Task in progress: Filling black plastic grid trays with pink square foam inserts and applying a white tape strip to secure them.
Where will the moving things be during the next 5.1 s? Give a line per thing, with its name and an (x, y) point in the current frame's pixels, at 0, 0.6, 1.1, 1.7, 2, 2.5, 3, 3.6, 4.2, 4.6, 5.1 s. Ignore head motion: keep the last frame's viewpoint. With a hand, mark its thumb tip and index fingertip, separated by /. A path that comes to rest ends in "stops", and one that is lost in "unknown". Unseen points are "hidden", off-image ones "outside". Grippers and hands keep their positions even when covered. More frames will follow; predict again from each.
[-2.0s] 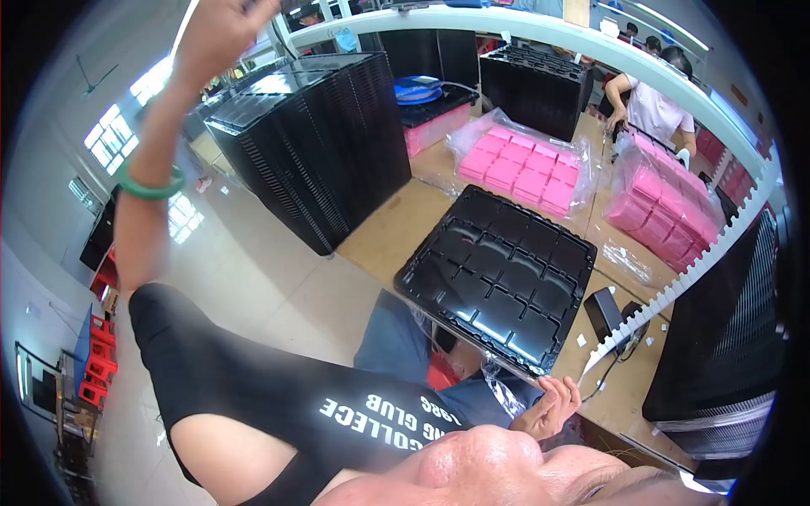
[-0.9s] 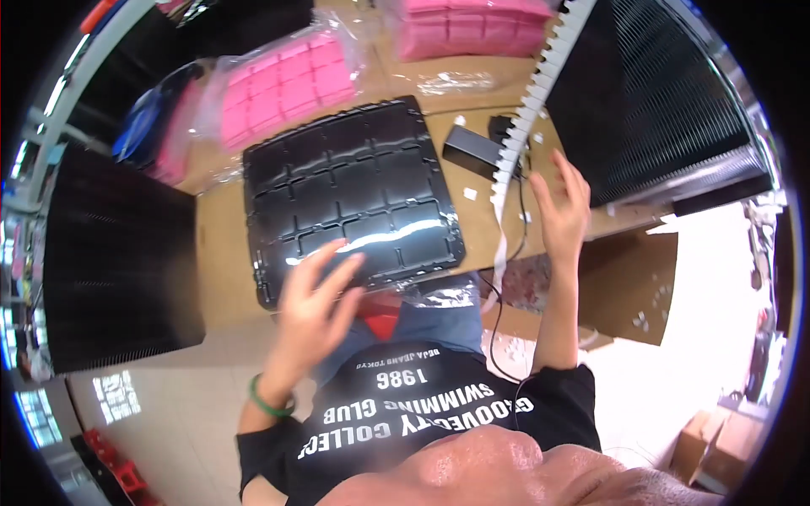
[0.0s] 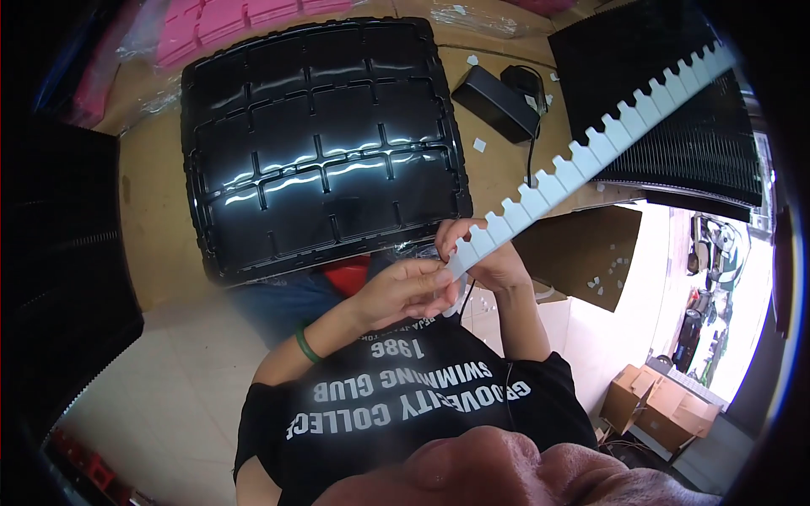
long white notched tape strip: (582, 164) (591, 242) (593, 212) (595, 200) (579, 188) (579, 197) (578, 204) (583, 193) (584, 195) (580, 181) (544, 205)
small white adhesive tab: (456, 257) (437, 201) (445, 203) (439, 204) (439, 203) (434, 199) (435, 200) (428, 198) (455, 209) hidden hidden
left hand: (443, 269)/(451, 299) (457, 294)/(462, 310) (452, 277)/(459, 286) (452, 274)/(460, 275) (442, 258)/(451, 242) (442, 259)/(450, 232) (440, 259)/(450, 235) (435, 258)/(443, 233) (435, 258)/(448, 241) (435, 261)/(455, 273) (392, 276)/(412, 298)
right hand: (458, 262)/(447, 253) (448, 196)/(449, 188) (457, 196)/(458, 189) (448, 198)/(448, 191) (454, 202)/(454, 192) (445, 193)/(445, 185) (445, 199)/(444, 191) (442, 194)/(442, 186) (467, 214)/(468, 209) (545, 247)/(550, 238) (415, 253)/(408, 248)

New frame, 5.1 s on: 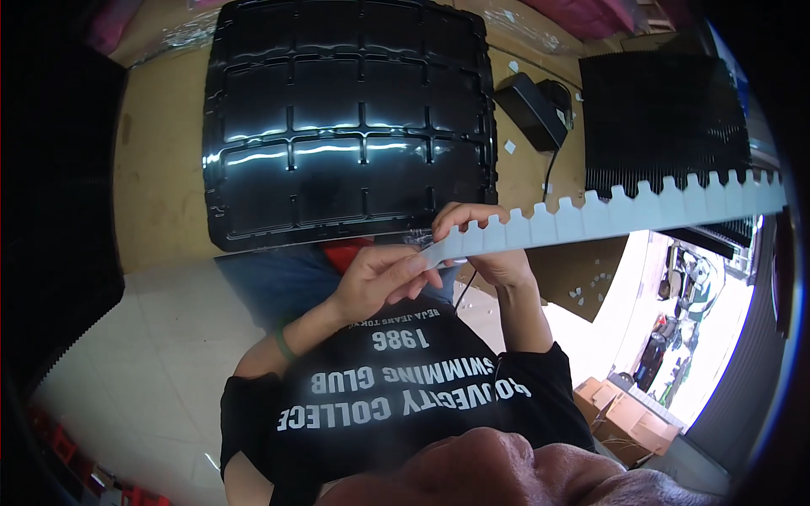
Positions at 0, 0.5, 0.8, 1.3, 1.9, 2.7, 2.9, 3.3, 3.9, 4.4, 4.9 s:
long white notched tape strip: (595, 219) (552, 237) (561, 225) (569, 215) (565, 219) (533, 196) (527, 203) (539, 193) (555, 185) (560, 190) (566, 188)
small white adhesive tab: (442, 247) (256, 212) (256, 204) stops
small white adhesive tab: hidden hidden hidden hidden hidden (381, 254) (387, 235) (286, 23) (283, 22) (282, 17) (276, 20)
left hand: (419, 263)/(433, 287) (355, 275)/(351, 262) (352, 263)/(349, 253) (355, 262)/(352, 254) (350, 263)/(350, 246) (348, 264)/(351, 295) (337, 265)/(341, 298) (342, 253)/(347, 275) stops
right hand: (447, 243)/(438, 236) (284, 197)/(279, 188) (278, 184)/(278, 173) (282, 186)/(284, 178) (339, 185)/(336, 180) (387, 240)/(370, 236) (387, 232)/(380, 231) (291, 18)/(295, 14) (289, 16)/(295, 11) (287, 8)/(291, 3) (281, 17)/(282, 12)

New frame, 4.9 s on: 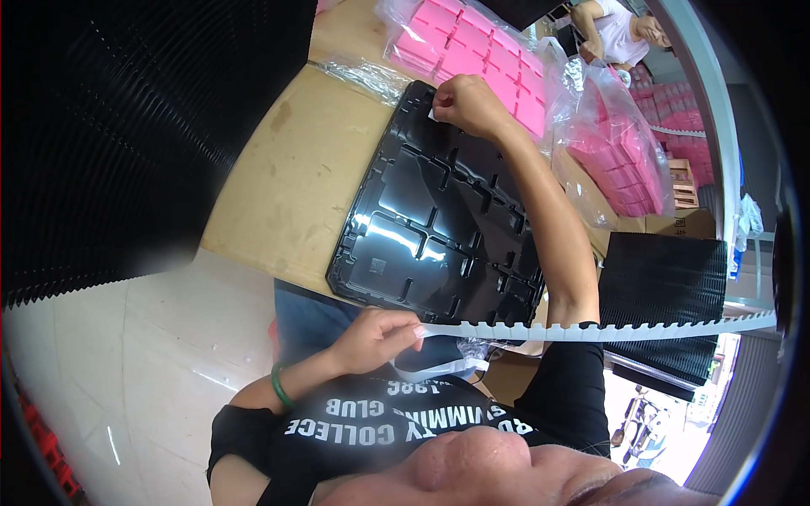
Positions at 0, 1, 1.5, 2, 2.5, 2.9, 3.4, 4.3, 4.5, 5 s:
long white notched tape strip: (589, 333) (581, 332) (581, 336) (589, 327) (601, 328) (603, 329) (605, 332) (697, 319) stops
small white adhesive tab: (432, 114) (512, 199) hidden hidden hidden hidden hidden hidden hidden hidden
small white adhesive tab: hidden hidden hidden (509, 285) (539, 193) (539, 195) (537, 198) hidden hidden hidden
left hand: (422, 330)/(413, 348) (418, 331)/(413, 345) (423, 342)/(412, 358) (425, 343)/(414, 364) (432, 343)/(422, 363) (436, 348)/(425, 368) (433, 352)/(424, 370) (510, 288)/(537, 274) (463, 45)/(474, 42) (422, 51)/(424, 47)
right hand: (438, 115)/(439, 110) (523, 200)/(523, 201) (505, 340)/(500, 326) (519, 291)/(517, 284) (544, 191)/(546, 188) (546, 192)/(546, 190) (542, 199)/(543, 197) (603, 352)/(607, 343) (606, 198)/(603, 186) (524, 126)/(524, 120)

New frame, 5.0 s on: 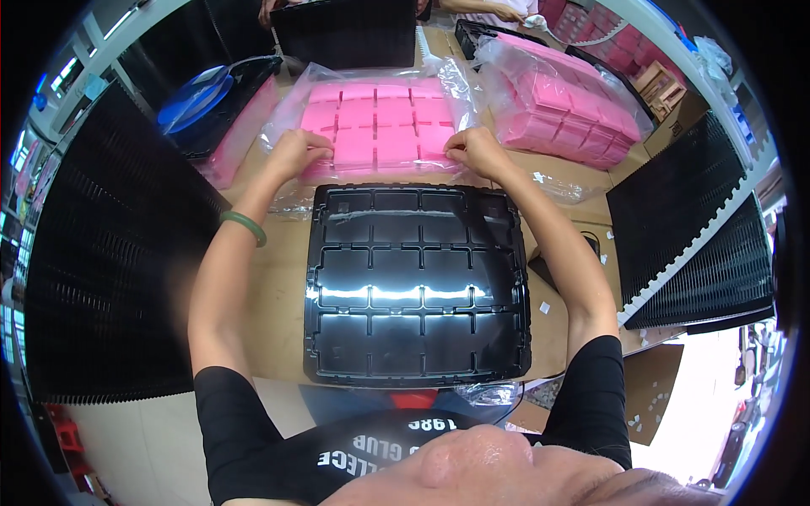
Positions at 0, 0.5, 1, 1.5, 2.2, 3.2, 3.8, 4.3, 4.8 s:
pink foam insert sheet: (377, 124) (381, 109) (410, 182) (423, 279) (426, 284) stops
left hand: (326, 153)/(328, 147) (321, 111)/(322, 99) (320, 240)/(344, 223) (325, 333)/(346, 317) (323, 334)/(348, 317) (321, 335)/(338, 315) (326, 384)/(345, 359) (327, 352)/(325, 321) (321, 356)/(290, 300)
right hand: (450, 156)/(448, 150) (463, 82)/(457, 74) (543, 244)/(533, 231) (523, 343)/(517, 332) (523, 348)/(518, 335) (517, 351)/(512, 338) (512, 368)/(498, 349) (515, 355)/(513, 330) (510, 358)/(537, 312)

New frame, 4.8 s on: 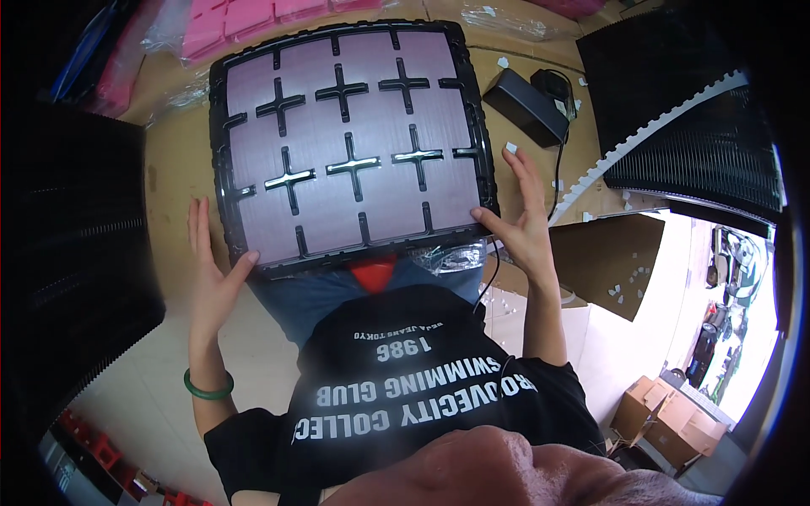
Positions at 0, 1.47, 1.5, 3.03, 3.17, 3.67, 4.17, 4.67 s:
black plastic grid tray: (349, 139) (349, 139) (349, 139) (349, 139) (357, 140) (238, 160) hidden hidden
pink foam insert sheet: (349, 139) (349, 139) (349, 139) (349, 139) (356, 140) (245, 137) hidden hidden
left hand: (253, 247)/(204, 195) (252, 61)/(215, 59) (253, 61)/(216, 59) (244, 243)/(202, 205) (243, 234)/(220, 214) unknown
right hand: (477, 212)/(504, 155) (439, 36)/(442, 21) (439, 36)/(442, 22) (477, 210)/(508, 149) (475, 208)/(503, 163) (516, 189)/(516, 156) (511, 204)/(507, 178) (537, 226)/(541, 204)

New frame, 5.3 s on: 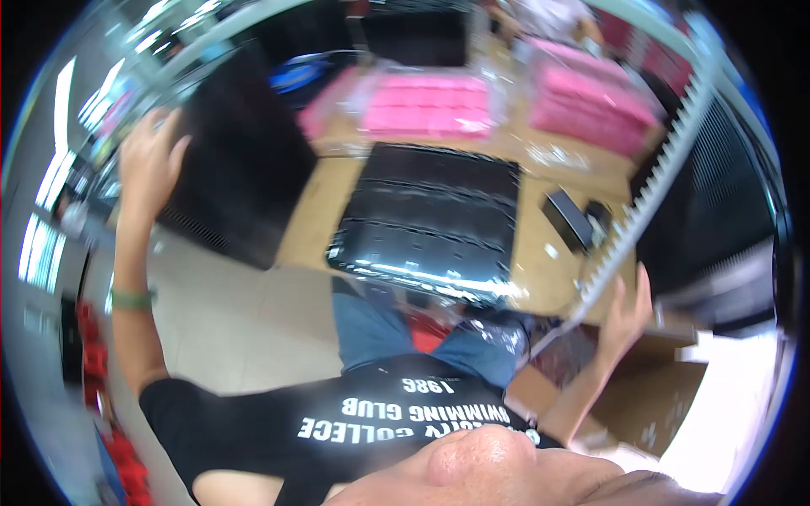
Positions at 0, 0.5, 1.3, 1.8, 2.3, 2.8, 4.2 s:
long white notched tape strip: (645, 209) (601, 230) (592, 289) (594, 289) (596, 294) (594, 292) (452, 243)
small white adhesive tab: hidden hidden (500, 302) (486, 294) (485, 294) (478, 297) hidden
left hand: (183, 139)/(182, 113) (533, 326)/(538, 302) (485, 343)/(482, 358) (490, 343)/(494, 344) (490, 347)/(494, 346) (491, 346)/(494, 348) (389, 305)/(389, 311)
right hand: (618, 280)/(637, 268) (573, 296)/(567, 289) (509, 305)/(509, 302) (496, 291)/(499, 288) (495, 290)/(494, 285) (490, 296)/(490, 291) (392, 259)/(393, 258)

